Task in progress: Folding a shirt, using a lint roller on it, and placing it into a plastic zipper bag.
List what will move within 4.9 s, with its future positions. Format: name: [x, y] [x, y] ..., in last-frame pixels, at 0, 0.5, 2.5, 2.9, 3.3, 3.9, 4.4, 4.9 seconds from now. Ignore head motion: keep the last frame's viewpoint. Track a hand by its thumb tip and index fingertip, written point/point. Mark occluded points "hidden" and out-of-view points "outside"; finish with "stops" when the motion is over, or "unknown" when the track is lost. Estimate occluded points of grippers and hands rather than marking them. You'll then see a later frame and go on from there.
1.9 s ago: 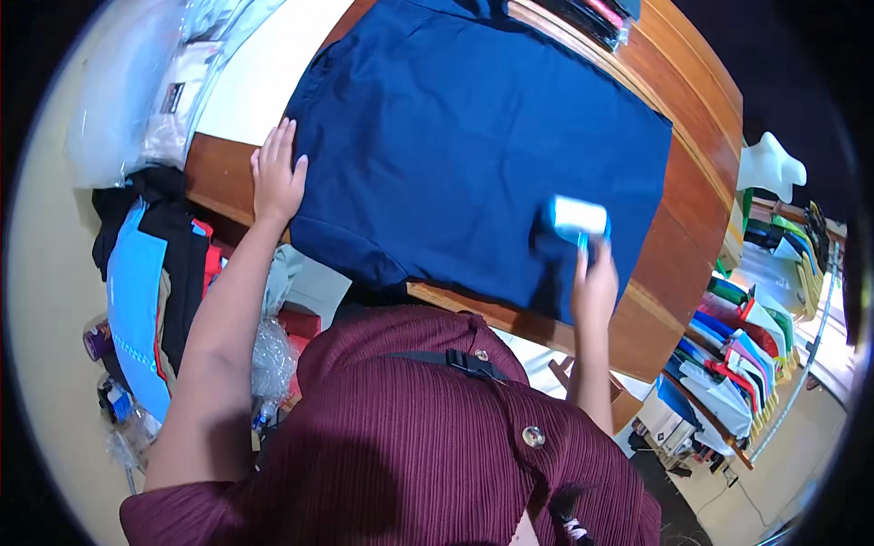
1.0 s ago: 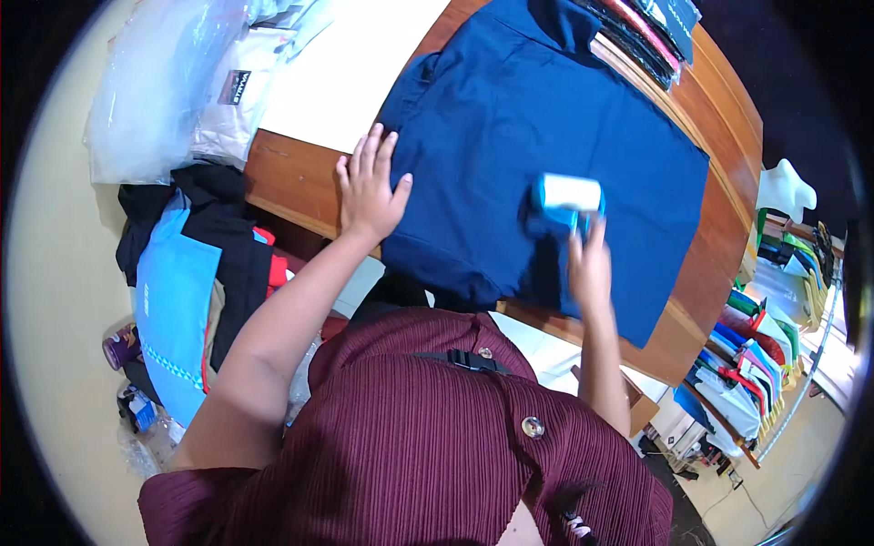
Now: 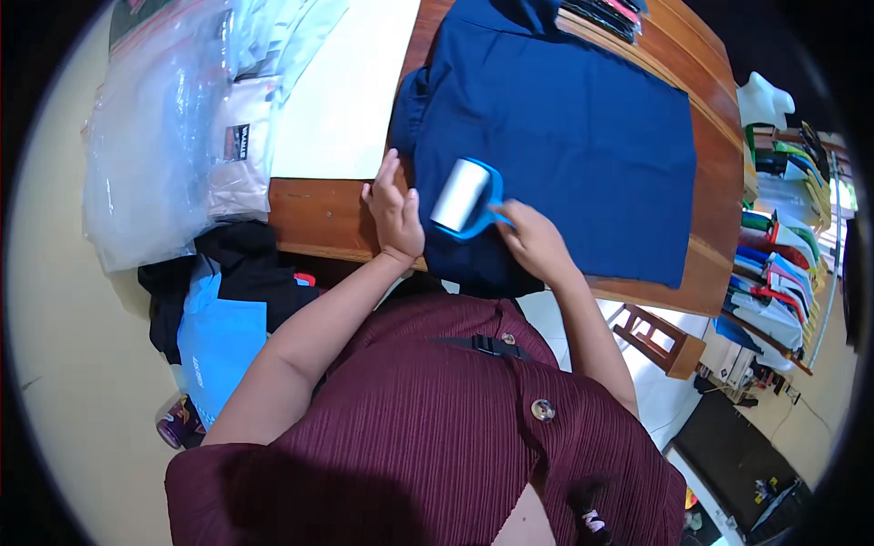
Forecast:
navy blue collared shirt: [546, 153] [546, 153] [571, 138] [580, 141] [564, 138] [567, 130] [569, 128] [589, 149]
blue lint roller: [471, 201] [631, 223] [713, 249] stops
left hand: [414, 192]/[397, 158] [403, 184]/[381, 155] [386, 98]/[369, 101] [427, 134]/[421, 118] [466, 166]/[464, 133] [474, 53]/[460, 43] [415, 162]/[427, 161] [459, 166]/[458, 130]
right hand: [505, 227]/[498, 213] [651, 235]/[649, 227] [677, 196]/[685, 193] [676, 201]/[687, 190] [644, 208]/[662, 189] [544, 83]/[554, 91] [526, 208]/[531, 195] [621, 198]/[641, 174]

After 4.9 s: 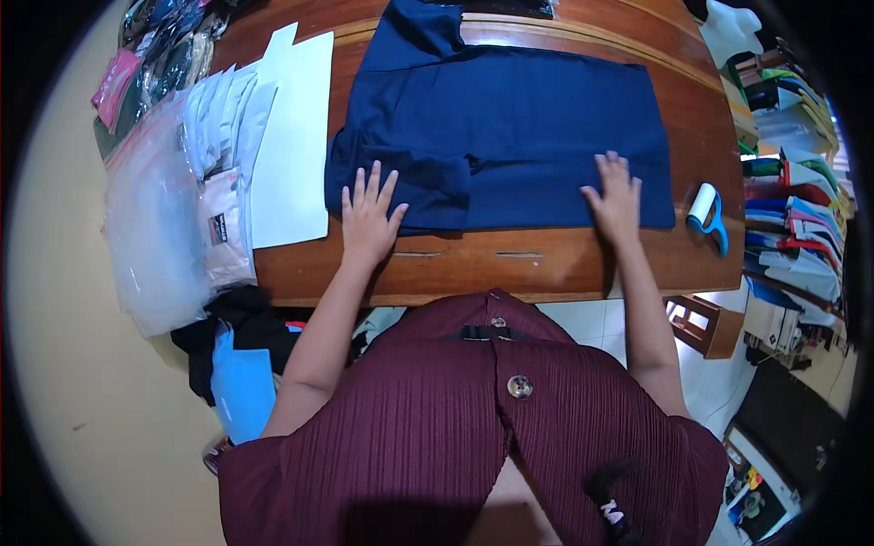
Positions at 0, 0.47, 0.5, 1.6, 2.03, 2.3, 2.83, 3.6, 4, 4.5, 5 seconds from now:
navy blue collared shirt: [505, 139] [505, 139] [505, 139] [512, 195] [509, 188] [509, 188] [495, 182] [519, 185] [531, 194] [555, 198] [635, 191]
left hand: [403, 204]/[394, 171] [343, 143]/[336, 139] [345, 122]/[334, 116] [349, 240]/[357, 232] [388, 129]/[378, 105] [369, 146]/[356, 122] [389, 251]/[407, 238] [405, 175]/[404, 143] [420, 170]/[418, 140] [637, 152]/[639, 133] [699, 115]/[701, 104]
right hand: [585, 188]/[601, 156] [643, 194]/[653, 174] [643, 178]/[651, 158] [662, 206]/[661, 195] [607, 161]/[616, 135] [624, 160]/[642, 136] [500, 225]/[483, 217] [464, 172]/[466, 144] [560, 194]/[582, 174] [647, 238]/[658, 240] [717, 237]/[723, 228]

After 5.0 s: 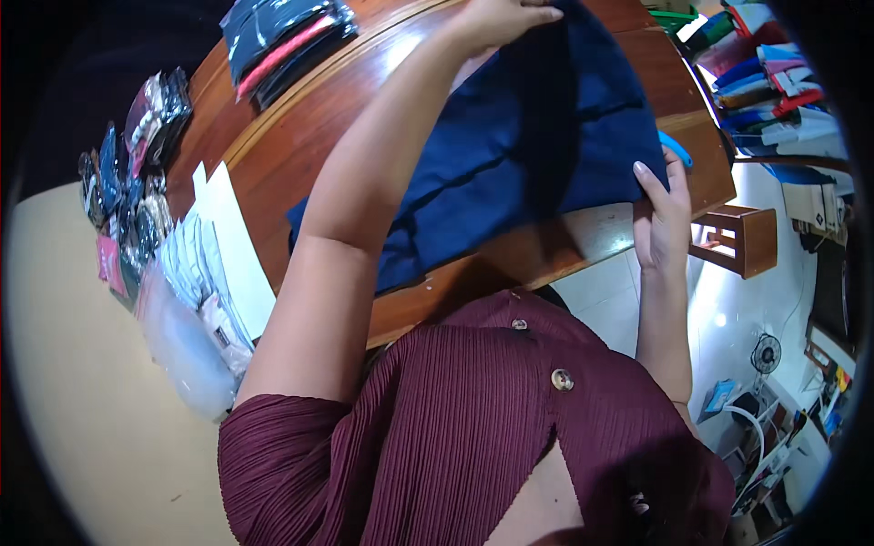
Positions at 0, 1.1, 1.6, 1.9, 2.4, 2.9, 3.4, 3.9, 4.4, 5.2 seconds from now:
navy blue collared shirt: [498, 164] [386, 216] [320, 244] [244, 260] [402, 176] stops
left hand: [539, 19]/[539, 4] [311, 186]/[316, 183] [255, 209]/[253, 204] [193, 159]/[193, 154] [368, 216]/[347, 204] [367, 273]/[357, 262] [378, 269]/[367, 255] [373, 264]/[359, 256] [380, 268]/[378, 258] [400, 268]/[391, 259]
right hand: [630, 164]/[642, 143] [353, 305]/[349, 295] [318, 316]/[314, 309] [286, 281]/[280, 269] [512, 158]/[515, 157] [478, 154]/[495, 145] [478, 181]/[482, 161] [423, 234]/[401, 225] [460, 209]/[447, 204] [482, 208]/[462, 192]

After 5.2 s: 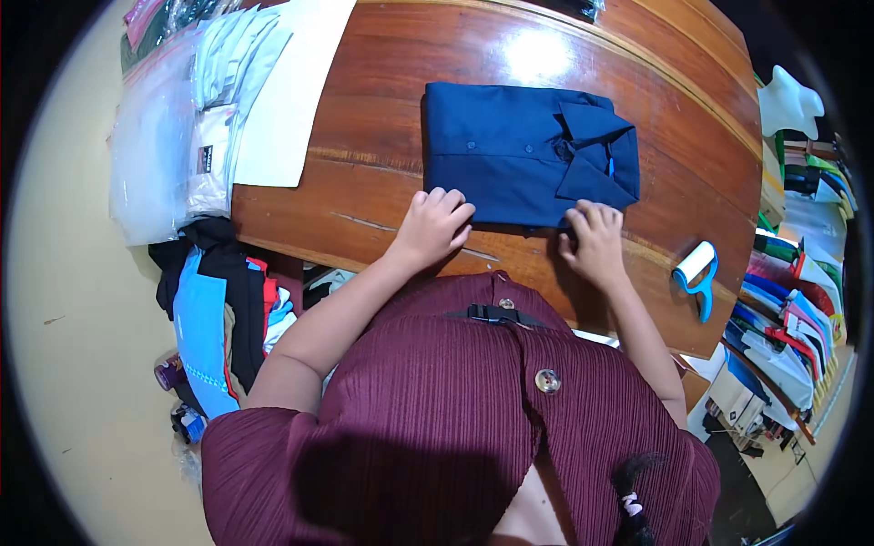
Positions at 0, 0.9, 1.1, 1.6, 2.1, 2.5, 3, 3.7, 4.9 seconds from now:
left hand: [465, 226]/[466, 213] [466, 229]/[471, 216] [469, 228]/[474, 215] [507, 178]/[508, 138] [486, 131]/[477, 96] [481, 177]/[491, 144] [419, 181]/[444, 169] [427, 150]/[443, 142] [421, 110]/[430, 115]
right hand: [570, 234]/[571, 212] [531, 226]/[534, 210] [529, 228]/[536, 211] [539, 166]/[554, 128] [566, 122]/[583, 94] [570, 155]/[580, 119] [634, 210]/[611, 184] [619, 216]/[596, 178] [591, 225]/[587, 182]

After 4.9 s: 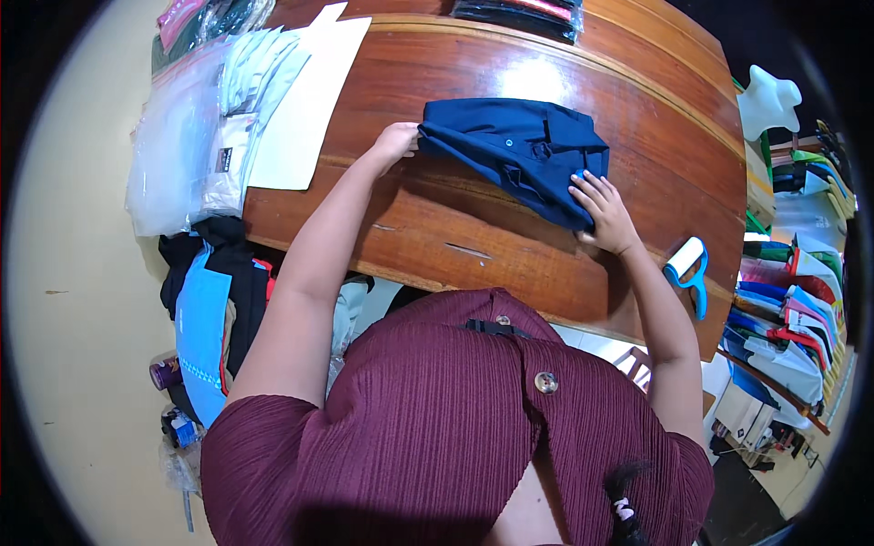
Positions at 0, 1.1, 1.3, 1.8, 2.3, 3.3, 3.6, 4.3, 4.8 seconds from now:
navy blue collared shirt: [519, 154] [503, 189] [500, 187] [499, 186] [497, 183] [495, 185] [499, 186] [499, 188] [519, 178]
left hand: [420, 127]/[428, 134] [418, 174]/[420, 183] [418, 168]/[411, 178] [418, 167]/[405, 171] [484, 155]/[482, 131] [472, 156]/[457, 147] [451, 159]/[437, 137] [269, 151]/[249, 136] [186, 147]/[182, 148]
right hand: [579, 229]/[572, 186] [590, 166]/[597, 173] [574, 161]/[590, 161] [573, 152]/[583, 145] [570, 153]/[579, 145] [565, 153]/[576, 144] [548, 147]/[559, 126] [503, 194]/[500, 160] unknown

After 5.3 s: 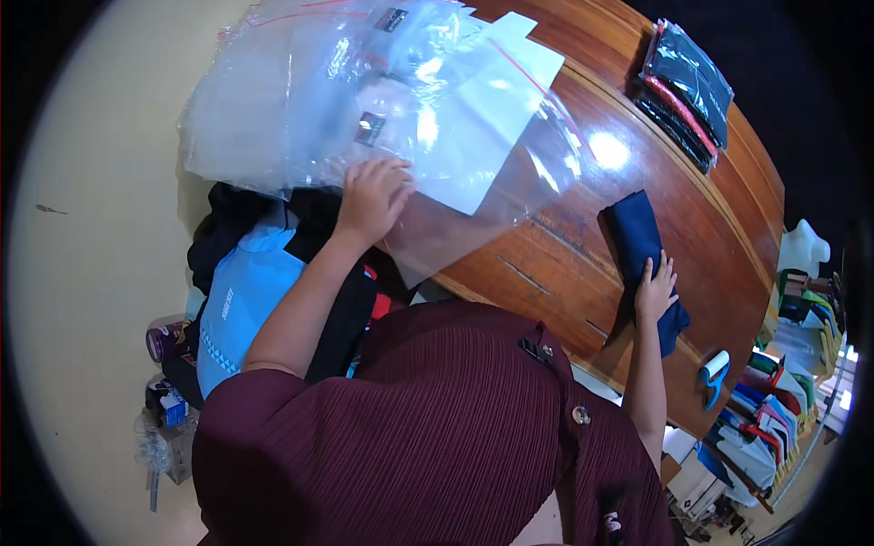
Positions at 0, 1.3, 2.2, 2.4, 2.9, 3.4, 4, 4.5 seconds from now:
navy blue collared shirt: [645, 266] [644, 283] [634, 329] [627, 318] [550, 260] [616, 242] [623, 235] [603, 223]
clear plastic zipper bag: [464, 157] [502, 232] [533, 250] [554, 256] [587, 262] [636, 233] [623, 230] [605, 221]
left hand: [408, 188]/[405, 179] [566, 262]/[559, 260] [578, 270]/[571, 270] [588, 277]/[580, 276] [635, 313]/[629, 306] [642, 320]/[645, 312] [585, 310]/[583, 280] [553, 305]/[547, 278]
right hand: [648, 260]/[665, 252] [653, 293]/[649, 275] [653, 337]/[643, 324] [644, 324]/[637, 312] [562, 272]/[559, 262] [627, 239]/[626, 231] [600, 250]/[597, 222] [571, 241]/[579, 215]

